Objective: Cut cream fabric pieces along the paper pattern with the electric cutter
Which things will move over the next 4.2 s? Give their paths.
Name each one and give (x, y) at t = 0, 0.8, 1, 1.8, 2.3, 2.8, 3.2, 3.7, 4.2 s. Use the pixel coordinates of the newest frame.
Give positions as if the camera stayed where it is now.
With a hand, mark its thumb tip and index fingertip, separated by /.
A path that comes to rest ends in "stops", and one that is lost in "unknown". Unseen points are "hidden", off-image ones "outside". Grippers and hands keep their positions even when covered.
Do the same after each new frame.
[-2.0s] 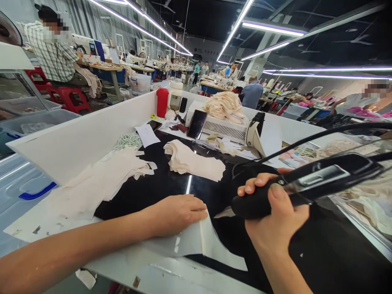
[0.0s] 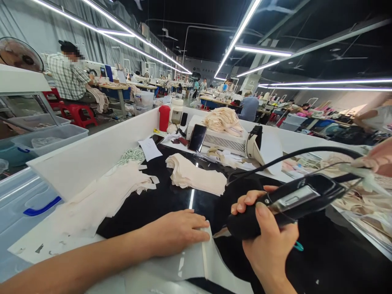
black electric cutter: (283, 207) (299, 218) (298, 218) (297, 218) (297, 219) (298, 221) stops
cream fabric piece: (199, 261) (198, 254) (198, 254) (198, 254) (197, 254) (197, 253) (196, 252) stops
left hand: (197, 235)/(205, 242) (199, 235)/(207, 238) (200, 234)/(207, 237) (199, 233)/(207, 238) (199, 233)/(206, 236) (198, 231)/(205, 236) (196, 229)/(204, 234) stops
right hand: (253, 196)/(266, 191) (260, 209)/(275, 201) (260, 209)/(274, 201) (260, 208)/(273, 200) (261, 210)/(274, 202) (261, 210)/(274, 203) (261, 210)/(274, 203) (262, 211)/(275, 203) (264, 213)/(276, 204)

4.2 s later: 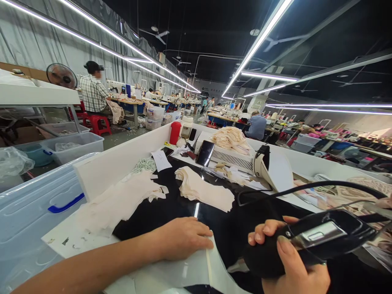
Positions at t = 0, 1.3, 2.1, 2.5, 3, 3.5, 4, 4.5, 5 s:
black electric cutter: (307, 243) (311, 245) (317, 248) (316, 249) (320, 249) (335, 254) (341, 267) (295, 221) (286, 218)
cream fabric piece: (200, 268) (199, 264) (198, 263) (198, 263) (197, 257) (203, 267) (204, 266) (201, 269) (201, 270)
left hand: (201, 243)/(209, 250) (200, 240)/(207, 246) (199, 238)/(207, 245) (198, 238)/(206, 244) (198, 234)/(208, 240) (202, 247)/(215, 255) (200, 255)/(211, 257) stops
right hand: (271, 230)/(284, 224) (273, 231)/(287, 224) (275, 233)/(287, 226) (275, 232)/(287, 226) (280, 235)/(292, 229) (285, 237)/(301, 231) (294, 249)/(310, 240) (261, 212)/(274, 207) (254, 209)/(269, 206)

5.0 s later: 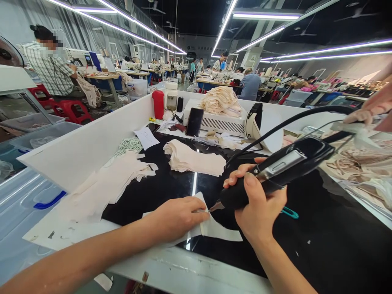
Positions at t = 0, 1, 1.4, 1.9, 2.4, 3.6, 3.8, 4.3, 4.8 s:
black electric cutter: (276, 173) (310, 198) (313, 199) (322, 202) (322, 198) (285, 180) (303, 182) (317, 198) (319, 195)
cream fabric piece: (197, 228) (194, 223) (182, 204) (183, 207) (183, 206) (183, 203) (181, 202) (181, 201) (179, 200)
left hand: (198, 217)/(207, 218) (197, 211)/(205, 211) (201, 224)/(210, 228) (209, 229)/(210, 231) (211, 231)/(210, 232) (209, 233)/(214, 227) (209, 227)/(213, 222) (213, 224)/(212, 225) (211, 216)/(210, 221)
right hand: (242, 170)/(259, 164) (274, 189)/(287, 183) (277, 194)/(289, 186) (279, 198)/(293, 187) (279, 192)/(293, 184) (250, 176)/(267, 170) (265, 178)/(281, 173) (275, 193)/(293, 185) (277, 190)/(293, 183)

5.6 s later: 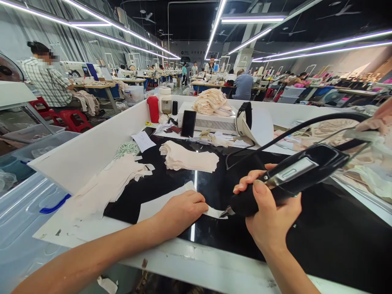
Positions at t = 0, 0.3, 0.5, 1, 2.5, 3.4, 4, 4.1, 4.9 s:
black electric cutter: (285, 179) (283, 175) (270, 172) (263, 174) (315, 162) stops
cream fabric piece: (175, 196) (176, 196) (176, 196) (177, 195) (179, 203) (180, 208) (181, 215) (181, 215) (184, 212)
left hand: (200, 209)/(201, 215) (200, 210)/(203, 215) (201, 210)/(206, 213) (201, 211)/(207, 213) (203, 202)/(209, 198) (199, 204)/(197, 203) (199, 201)/(196, 200) (199, 201)/(196, 201) (204, 191)/(193, 198)
right hand: (250, 176)/(267, 171) (248, 172)/(264, 166) (238, 171)/(253, 165) (233, 172)/(249, 166) unknown

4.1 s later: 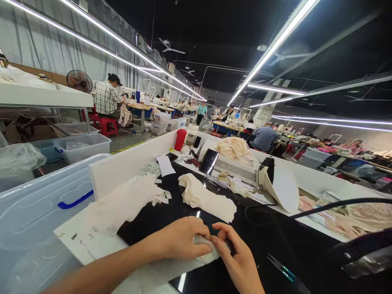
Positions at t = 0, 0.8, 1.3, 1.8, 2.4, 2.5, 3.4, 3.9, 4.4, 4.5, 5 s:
cream fabric piece: (186, 262) (193, 260) (194, 248) (205, 244) (207, 196) (206, 198) (203, 196) stops
left hand: (209, 252)/(205, 250) (222, 243)/(205, 246) (215, 218)/(206, 229) (214, 213)/(202, 223) (201, 178)/(196, 179) (199, 182)/(194, 179) (197, 188)/(192, 184) (196, 187)/(191, 183) (196, 188)/(190, 185) (196, 188)/(190, 185) (174, 186)/(172, 192)
right hand: (213, 234)/(211, 230) (224, 223)/(220, 223) (213, 238)/(204, 237) (210, 230)/(202, 233) (218, 186)/(220, 190) (215, 188)/(219, 191) (205, 201)/(200, 198) (203, 202)/(200, 199) stops

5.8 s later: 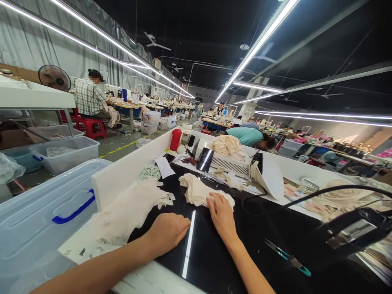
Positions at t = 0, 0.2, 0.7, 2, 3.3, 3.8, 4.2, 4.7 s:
left hand: (185, 226)/(183, 232) (185, 226)/(183, 231) (187, 229)/(185, 234) (188, 228)/(187, 232) (185, 227)/(186, 229) (182, 228)/(183, 231) (175, 213)/(179, 215) (141, 189)/(141, 191)
right hand: (207, 198)/(207, 195) (208, 198)/(208, 195) (211, 199)/(209, 196) (224, 159)/(226, 161) (210, 226)/(204, 226) (209, 226)/(202, 227) (208, 227)/(201, 228) (206, 230)/(199, 230)

